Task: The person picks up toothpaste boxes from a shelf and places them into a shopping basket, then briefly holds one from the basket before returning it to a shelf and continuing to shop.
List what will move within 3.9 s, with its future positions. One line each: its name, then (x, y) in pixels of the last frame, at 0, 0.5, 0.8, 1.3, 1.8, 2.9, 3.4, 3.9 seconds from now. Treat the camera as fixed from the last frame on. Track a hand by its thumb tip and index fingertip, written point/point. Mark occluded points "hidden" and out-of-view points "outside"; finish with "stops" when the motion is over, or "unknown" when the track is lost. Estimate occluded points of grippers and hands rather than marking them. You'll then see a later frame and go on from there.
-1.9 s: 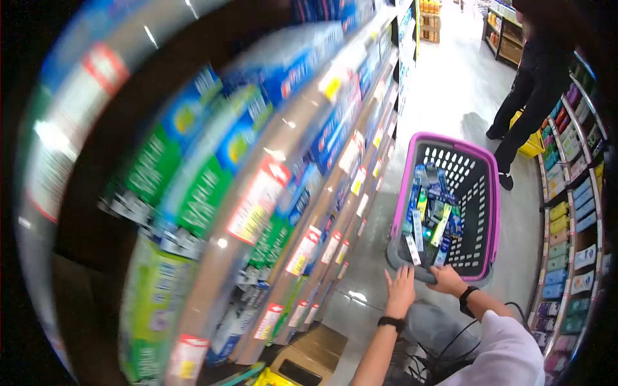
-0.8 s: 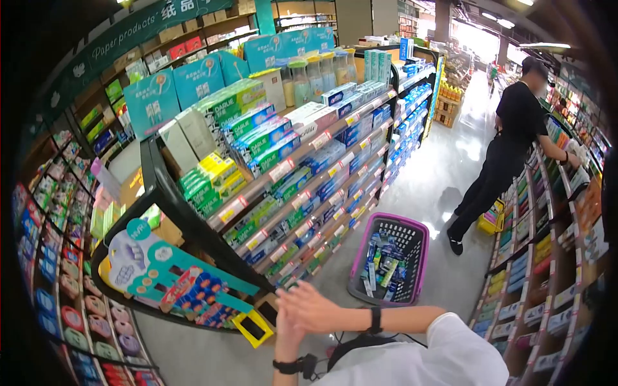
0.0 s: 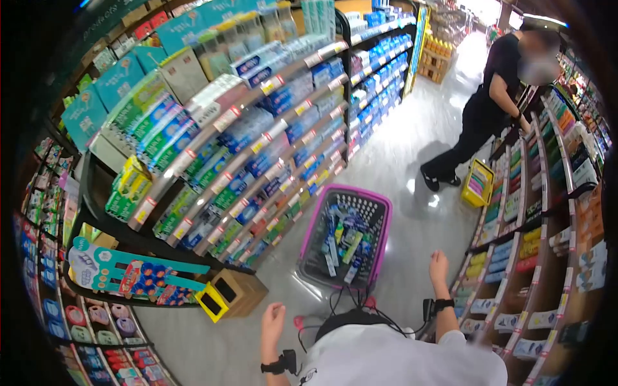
blue and silver Darlie toothpaste box: hidden hidden hidden hidden hidden (357, 191) (352, 162) (316, 288)
left hand: (283, 307)/(281, 305) (297, 259)/(296, 260) (309, 228)/(306, 230) (331, 225)/(331, 227) (344, 201)/(342, 197) (353, 213)/(351, 213) (332, 166)/(327, 165) (303, 309)/(294, 307)
right hand: (435, 251)/(433, 256) (396, 241)/(396, 236) (384, 245)/(386, 240) (369, 225)/(368, 222) (358, 210)/(357, 204) (366, 190)/(370, 185) (376, 157)/(373, 156) (350, 260)/(343, 258)

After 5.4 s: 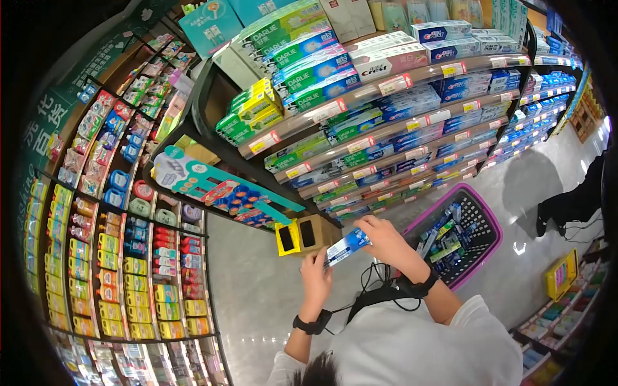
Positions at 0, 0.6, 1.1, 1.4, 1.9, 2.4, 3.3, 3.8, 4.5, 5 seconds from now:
blue and silver Darlie toothpaste box: (345, 248) (320, 186) (319, 176) (318, 174) (325, 172) hidden hidden (312, 179) (305, 195) (309, 193)
left hand: (330, 269)/(326, 249) (310, 190)/(316, 178) (303, 183)/(307, 173) (299, 182)/(302, 177) (303, 178)/(305, 177) (307, 178)/(306, 178) (288, 218)/(290, 214) (284, 217)/(286, 215) (305, 183)/(316, 190) (308, 194)/(310, 187)
right hand: (366, 246)/(360, 227) (345, 199)/(345, 184) (335, 186)/(332, 174) (329, 177)/(329, 168) (334, 181)/(337, 170) (342, 192)/(342, 186) (328, 182)/(327, 176) (325, 189)/(324, 177) (331, 186)/(320, 177) (313, 202)/(323, 200)

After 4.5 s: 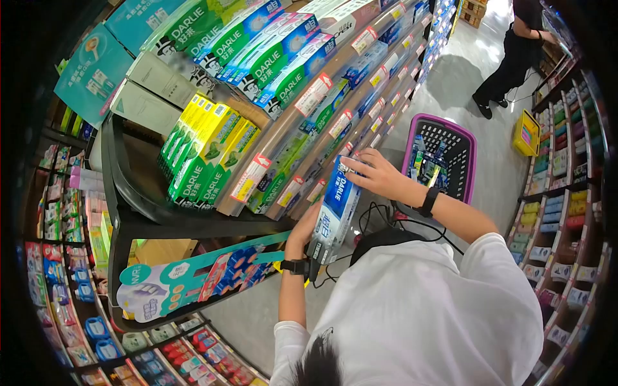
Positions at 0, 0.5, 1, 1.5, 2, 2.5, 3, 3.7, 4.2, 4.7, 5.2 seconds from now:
blue and silver Darlie toothpaste box: (334, 209) (328, 207) (331, 214) (311, 189) hidden hidden hidden hidden hidden hidden hidden
left hand: (321, 198)/(331, 198) (329, 207)/(320, 200) (324, 221)/(330, 218) (288, 203)/(295, 198) (287, 203)/(292, 197) (284, 204)/(290, 201) (285, 204)/(291, 203) (284, 201)/(288, 194) (285, 199)/(292, 191) (286, 199)/(297, 192) (329, 243)/(329, 245)
right hand: (363, 179)/(351, 176) (347, 211)/(344, 203) (368, 215)/(360, 197) (333, 188)/(322, 172) (318, 177)/(309, 166) (325, 182)/(321, 178) (310, 182)/(302, 176) (312, 186)/(307, 183) (326, 175)/(324, 170) (338, 175)/(328, 161) (463, 182)/(463, 179)

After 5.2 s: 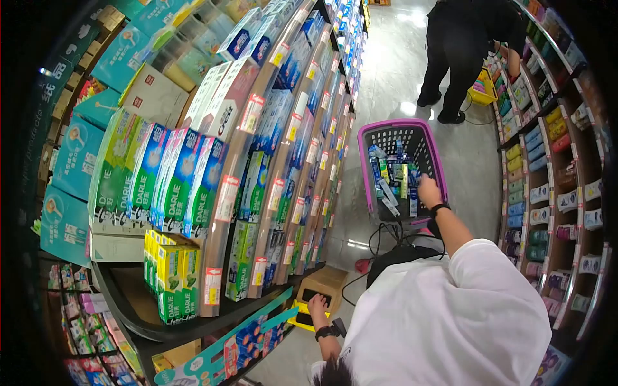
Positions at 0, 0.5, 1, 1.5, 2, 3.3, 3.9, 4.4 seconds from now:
left hand: (318, 294)/(319, 294) (412, 382)/(385, 380) unknown
right hand: (422, 184)/(422, 181) (473, 164)/(472, 163) (491, 174)/(490, 173) (477, 164)/(477, 165) (481, 169)/(480, 170) (438, 175)/(442, 171) (437, 189)/(443, 187) (428, 196)/(436, 200)

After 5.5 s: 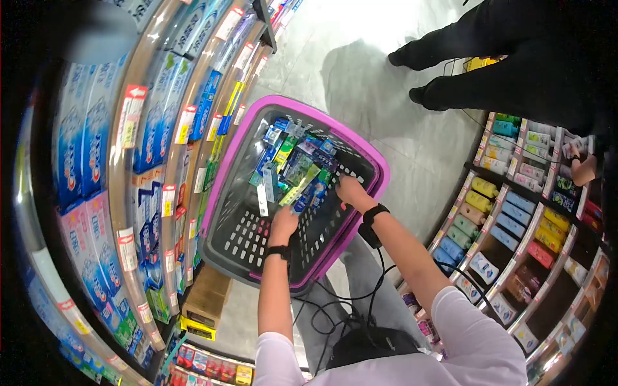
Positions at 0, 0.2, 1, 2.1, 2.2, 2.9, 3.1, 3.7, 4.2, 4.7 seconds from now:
left hand: (294, 213)/(291, 207) (321, 176)/(314, 166) (322, 178)/(308, 165) outside outside outside outside outside outside outside
right hand: (336, 186)/(341, 182) (337, 170)/(336, 157) (334, 154)/(327, 141) outside/(378, 366) outside/(372, 384) outside outside outside outside outside

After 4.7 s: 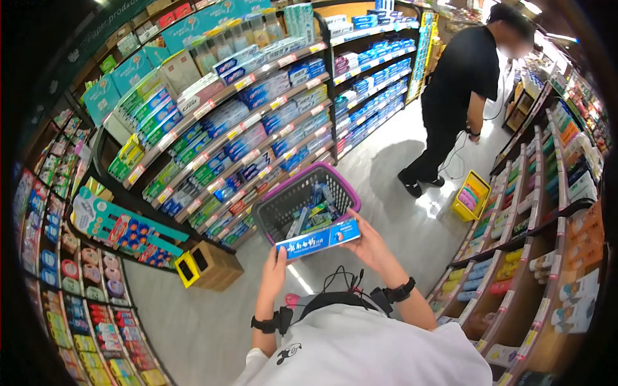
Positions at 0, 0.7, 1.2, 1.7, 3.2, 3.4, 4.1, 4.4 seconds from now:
blue Yunnan Baiyao toothpaste box: (318, 239) (261, 309) (235, 340) (258, 316) (376, 167) (386, 161) (417, 125) (426, 116)
left hand: (282, 247)/(287, 246) (241, 319)/(244, 316) (218, 344)/(223, 340) (236, 322)/(236, 316) (361, 159)/(354, 159) (373, 155)/(365, 157) (409, 123)/(398, 124) (418, 114)/(410, 114)
right hand: (363, 219)/(349, 211) (293, 287)/(284, 287) (253, 327)/(248, 324) (285, 300)/(276, 299) (402, 166)/(400, 164) (410, 159)/(406, 159) (435, 121)/(430, 123) (443, 117)/(439, 117)

